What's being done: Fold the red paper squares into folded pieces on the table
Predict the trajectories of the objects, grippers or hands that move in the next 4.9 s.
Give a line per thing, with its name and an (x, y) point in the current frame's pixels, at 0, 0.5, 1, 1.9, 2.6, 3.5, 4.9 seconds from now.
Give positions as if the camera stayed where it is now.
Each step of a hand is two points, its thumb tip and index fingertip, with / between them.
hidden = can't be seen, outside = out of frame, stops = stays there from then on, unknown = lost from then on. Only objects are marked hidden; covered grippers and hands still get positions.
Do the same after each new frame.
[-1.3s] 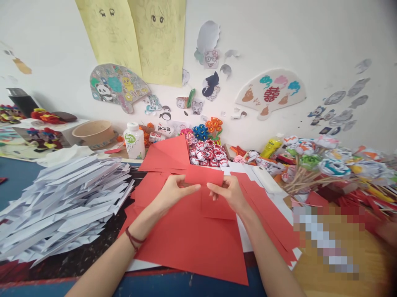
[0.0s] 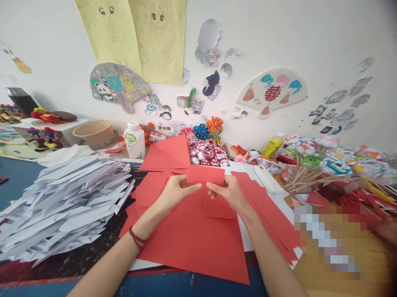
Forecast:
small creased red paper square: (205, 177) (204, 178) (204, 178) (209, 178) (204, 176) (210, 178) (199, 200)
left hand: (202, 184)/(203, 182) (186, 184)/(187, 189) (202, 185)/(203, 184) (188, 172)/(191, 174) (194, 182)/(191, 188) (201, 185)/(193, 192) (199, 186)/(200, 186)
right hand: (208, 184)/(209, 188) (206, 186)/(209, 191) (206, 185)/(207, 189) (212, 184)/(216, 189) (209, 176)/(207, 179) (209, 182)/(204, 166) unknown

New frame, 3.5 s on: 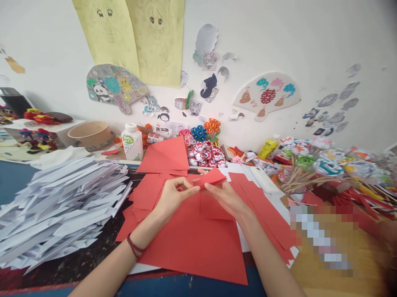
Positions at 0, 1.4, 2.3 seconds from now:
small creased red paper square: (208, 179) (198, 202) (198, 209)
left hand: (200, 187)/(191, 193) (198, 188)/(198, 188) (196, 190)/(197, 189)

